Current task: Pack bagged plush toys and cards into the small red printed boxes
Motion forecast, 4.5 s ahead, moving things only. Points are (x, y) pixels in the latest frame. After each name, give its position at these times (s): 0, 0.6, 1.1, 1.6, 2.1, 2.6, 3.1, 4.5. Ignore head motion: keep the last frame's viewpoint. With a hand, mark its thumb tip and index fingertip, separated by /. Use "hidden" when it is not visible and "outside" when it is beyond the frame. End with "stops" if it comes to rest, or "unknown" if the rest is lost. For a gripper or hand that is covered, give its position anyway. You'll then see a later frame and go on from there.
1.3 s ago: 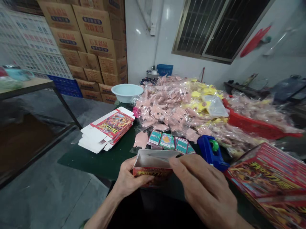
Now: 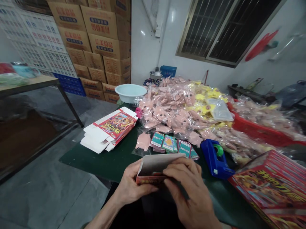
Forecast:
small red printed box: (157, 173) (161, 178) (161, 180) (166, 192) (161, 187) (166, 171) (167, 166) (168, 169)
shiny printed card: (158, 174) hidden hidden (166, 202) (165, 181) (165, 165) hidden hidden
left hand: (158, 189)/(159, 167) (161, 193)/(160, 176) (162, 194)/(161, 177) (162, 204)/(164, 181) (163, 202)/(164, 182) (155, 177)/(146, 160) (153, 158)/(157, 157) (162, 161)/(164, 158)
right hand: (165, 176)/(161, 172) (180, 193)/(167, 187) (180, 186)/(168, 184) (180, 213)/(165, 209) (175, 197)/(162, 180) (185, 178)/(195, 166) (179, 172)/(185, 161) (186, 173)/(182, 166)

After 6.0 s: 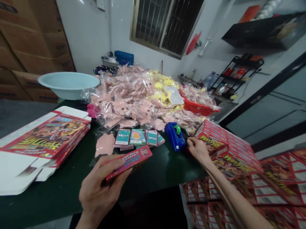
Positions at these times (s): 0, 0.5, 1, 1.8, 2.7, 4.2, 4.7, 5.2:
small red printed box: (129, 163) (129, 164) (129, 163) (133, 166) (132, 172) (202, 158) (273, 149) (266, 142)
left hand: (128, 169)/(124, 162) (128, 170)/(123, 162) (127, 166)/(123, 160) (125, 168)/(124, 164) (125, 179)/(138, 170) (187, 166)/(200, 149) (233, 145)/(239, 138) unknown
right hand: (189, 140)/(187, 140) (185, 137)/(184, 141) (185, 144)/(184, 149) (173, 159)/(172, 167) (134, 172)/(135, 188) (247, 170)/(249, 137) outside/(303, 151) (300, 153)/(290, 149)

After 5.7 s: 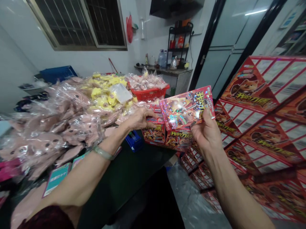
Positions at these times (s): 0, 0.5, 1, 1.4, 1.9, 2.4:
small red printed box: (186, 109) (179, 100) (163, 109) (158, 113) (157, 119) (157, 120)
left hand: (156, 126)/(159, 120) (158, 134)/(161, 126) (154, 134)/(147, 118) (156, 131)/(148, 106) (158, 128)/(155, 115) (157, 119)/(157, 109)
right hand: (205, 106)/(202, 103) (195, 100)/(203, 95) (170, 109)/(173, 103) (160, 120)/(160, 106) (155, 132)/(157, 116) (194, 125)/(208, 112)

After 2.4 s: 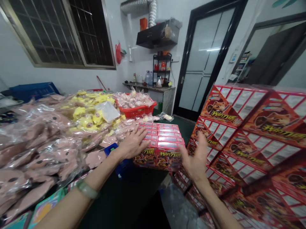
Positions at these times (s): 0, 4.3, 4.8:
right hand: (182, 145)/(193, 131) (116, 111)/(119, 109) (117, 110)/(117, 110)

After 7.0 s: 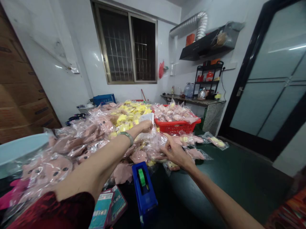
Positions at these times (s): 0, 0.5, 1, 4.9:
large clear plastic bag: (154, 139) (152, 139) (162, 139) hidden
left hand: (154, 131)/(154, 128) (149, 122)/(147, 119) (149, 123)/(147, 120) unknown
right hand: (163, 147)/(162, 137) (157, 156)/(158, 158) (177, 156)/(185, 162) (143, 137)/(145, 133)

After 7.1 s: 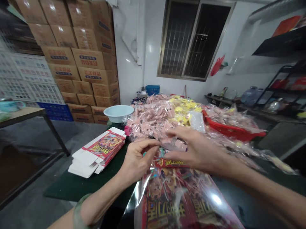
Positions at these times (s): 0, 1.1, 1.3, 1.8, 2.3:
large clear plastic bag: (175, 191) (160, 193) (163, 193) (164, 201) (175, 197)
left hand: (158, 147)/(161, 146) (155, 161)/(155, 173) (154, 160)/(156, 169) (156, 167)/(155, 182) (159, 167)/(158, 179)
right hand: (168, 148)/(167, 138) (169, 164)/(166, 168) (165, 162)/(159, 155) (166, 166)/(164, 174) (171, 149)/(171, 155)

